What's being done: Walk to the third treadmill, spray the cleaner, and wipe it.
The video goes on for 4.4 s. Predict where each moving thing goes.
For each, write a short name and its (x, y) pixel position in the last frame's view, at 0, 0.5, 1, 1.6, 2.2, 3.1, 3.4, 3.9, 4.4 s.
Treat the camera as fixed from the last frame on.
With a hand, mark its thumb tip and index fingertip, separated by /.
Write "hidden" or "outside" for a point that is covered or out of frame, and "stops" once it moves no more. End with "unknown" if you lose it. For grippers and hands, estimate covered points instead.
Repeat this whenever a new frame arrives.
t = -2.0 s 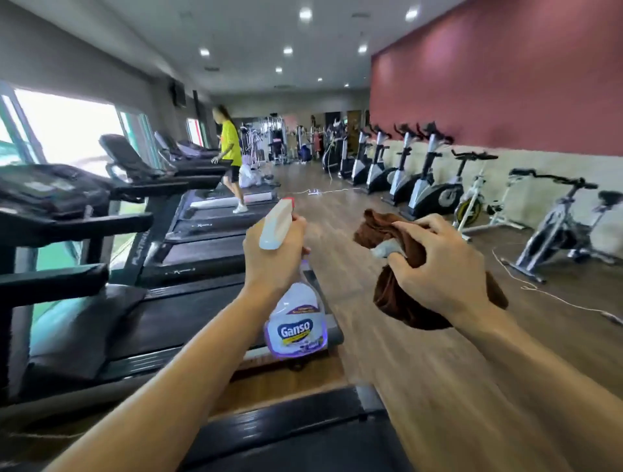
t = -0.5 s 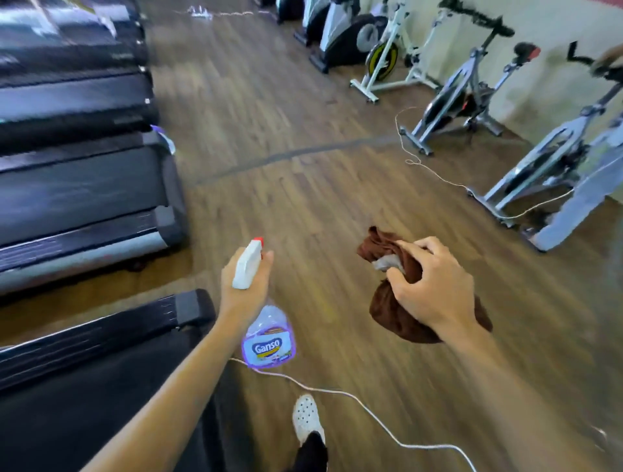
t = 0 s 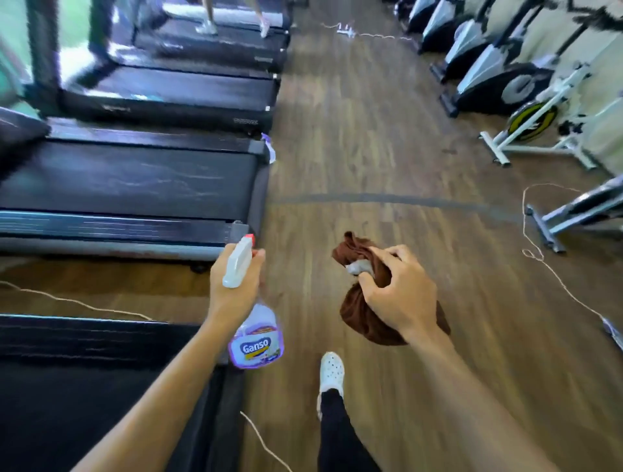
purple Ganso spray bottle: (254, 321) (204, 220) (178, 180) (162, 155) (88, 147) (7, 168) outside (18, 194) outside
brown cleaning cloth: (375, 292) (261, 153) (229, 126) (203, 105) (137, 101) (56, 139) (40, 169) (57, 185) (3, 186)
left hand: (259, 250)/(252, 261) (179, 155)/(180, 157) (168, 121)/(167, 121) (158, 99)/(157, 111) (85, 96)/(86, 102) outside outside (6, 166)/(5, 168) outside
right hand: (361, 273)/(366, 250) (248, 139)/(246, 131) (218, 112)/(219, 110) (197, 94)/(198, 95) (135, 90)/(144, 92) (55, 128)/(63, 128) (39, 160)/(46, 159) (49, 176)/(57, 173) outside

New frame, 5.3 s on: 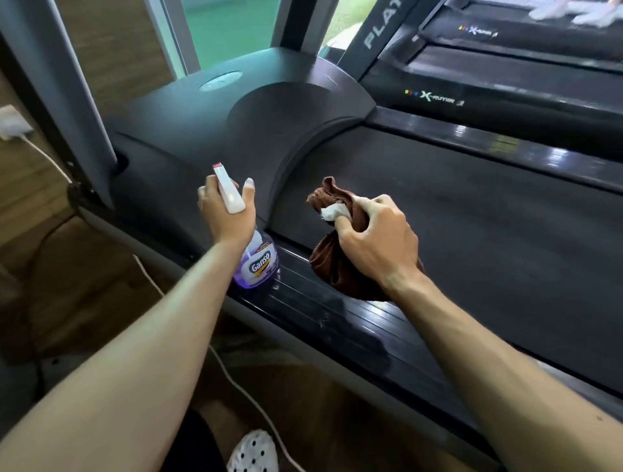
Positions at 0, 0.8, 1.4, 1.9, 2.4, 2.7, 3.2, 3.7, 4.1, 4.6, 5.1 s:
brown cleaning cloth: (346, 243) (398, 241) (592, 287) (472, 278) (453, 277) (452, 276) (448, 264) (449, 278) (412, 257) (434, 244) (472, 249)
left hand: (249, 181)/(237, 188) (279, 204)/(214, 139) (474, 260)/(451, 189) (403, 260)/(382, 226) (364, 265)/(359, 237) (363, 266)/(358, 238) (359, 268)/(360, 236) (361, 264)/(360, 237) (356, 265)/(359, 237) stops
right hand: (339, 208)/(344, 196) (390, 200)/(394, 194) (612, 241)/(603, 227) (438, 255)/(475, 229) (460, 272)/(469, 247) (448, 262)/(460, 251) (417, 252)/(442, 233) (414, 267)/(442, 251) (380, 253)/(395, 229) (403, 237)/(424, 221) (445, 237)/(473, 229)

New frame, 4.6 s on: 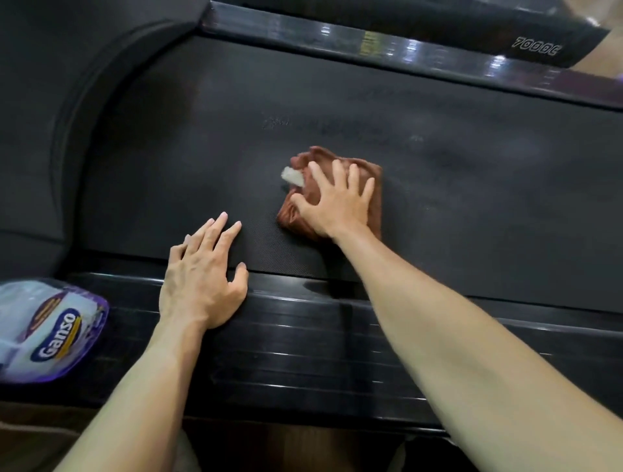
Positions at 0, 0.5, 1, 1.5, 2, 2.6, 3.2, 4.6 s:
brown cleaning cloth: (333, 195) (375, 188) (389, 201) (369, 235) (326, 190) (342, 192) (367, 211) (402, 229)
right hand: (295, 197)/(315, 167) (343, 182)/(370, 162) (355, 197)/(385, 175) (331, 233)/(358, 201) (289, 194)/(300, 164) (305, 194)/(320, 163) (331, 212)/(349, 181) (371, 219)/(396, 194)

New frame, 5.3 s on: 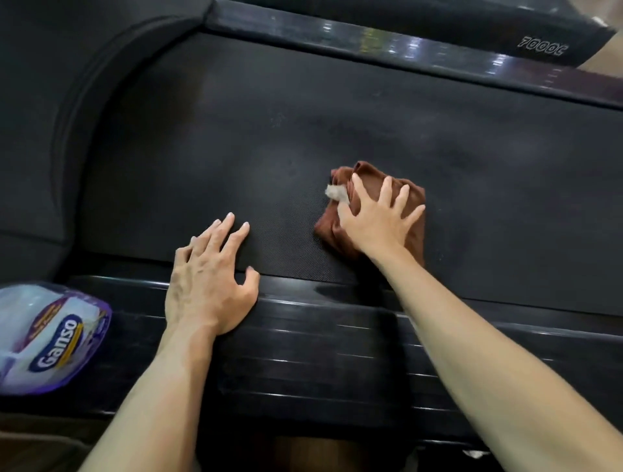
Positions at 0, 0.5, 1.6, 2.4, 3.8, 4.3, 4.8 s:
brown cleaning cloth: (373, 211) (348, 234) (302, 165) (284, 166) (364, 210) (343, 191) (371, 156)
left hand: (250, 266)/(243, 219) (241, 263)/(243, 219) (240, 267)/(243, 221) (241, 265)/(215, 218) stops
right hand: (343, 202)/(359, 176) (318, 229)/(325, 196) (271, 165)/(278, 141) (253, 167)/(247, 147) (330, 206)/(347, 175) (307, 190)/(316, 158) (339, 154)/(354, 135)

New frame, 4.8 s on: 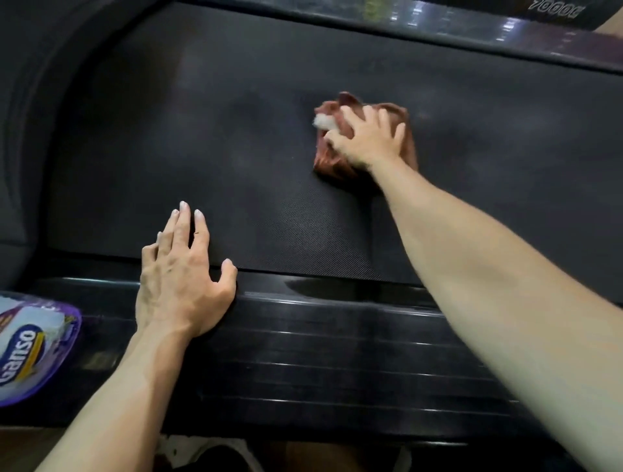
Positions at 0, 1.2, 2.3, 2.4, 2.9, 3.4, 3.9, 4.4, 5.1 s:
brown cleaning cloth: (364, 137) (367, 153) (324, 228) (337, 216) (263, 185) (271, 185) (194, 185) (197, 141) (191, 142)
left hand: (228, 258)/(193, 213) (226, 257)/(194, 210) (226, 259)/(192, 210) (227, 258)/(192, 210) (212, 254)/(184, 211) (315, 181)/(301, 142) (232, 183)/(209, 148) (244, 145)/(231, 110) (238, 145)/(220, 112)
right hand: (329, 136)/(346, 113) (317, 151)/(357, 124) (284, 233)/(294, 189) (297, 214)/(312, 176) (281, 133)/(291, 117) (345, 177)/(324, 145) (310, 180)/(304, 158) (277, 189)/(280, 158) (280, 187)/(282, 156)

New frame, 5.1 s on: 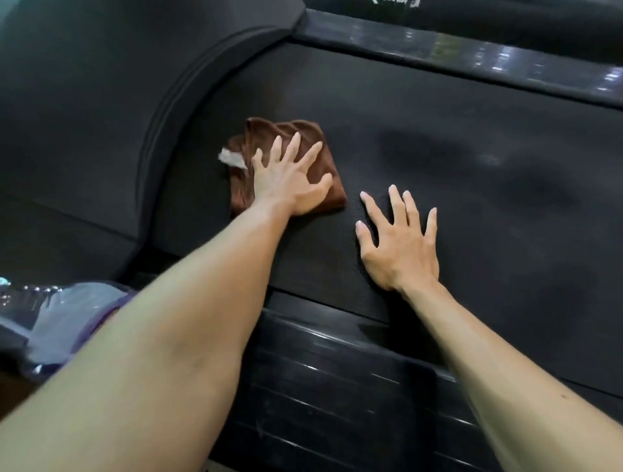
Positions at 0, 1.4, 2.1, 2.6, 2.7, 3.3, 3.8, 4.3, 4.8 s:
brown cleaning cloth: (284, 167) (249, 149) (243, 207) (239, 223) (233, 218) (231, 231) (221, 224) (371, 214) (449, 223)
left hand: (328, 175)/(315, 142) (288, 153)/(266, 123) (286, 197)/(256, 168) (290, 212)/(258, 179) (285, 204)/(248, 172) (282, 231)/(225, 199) (267, 252)/(200, 220) (399, 245)/(364, 189) (370, 203)/(348, 165)
right hand: (363, 222)/(368, 191) (361, 220)/(368, 187) (364, 219)/(368, 188) (365, 219)/(369, 187) (364, 219)/(369, 188) (364, 220)/(368, 190) (265, 206)/(290, 209) (419, 219)/(433, 229) (428, 215)/(441, 177)

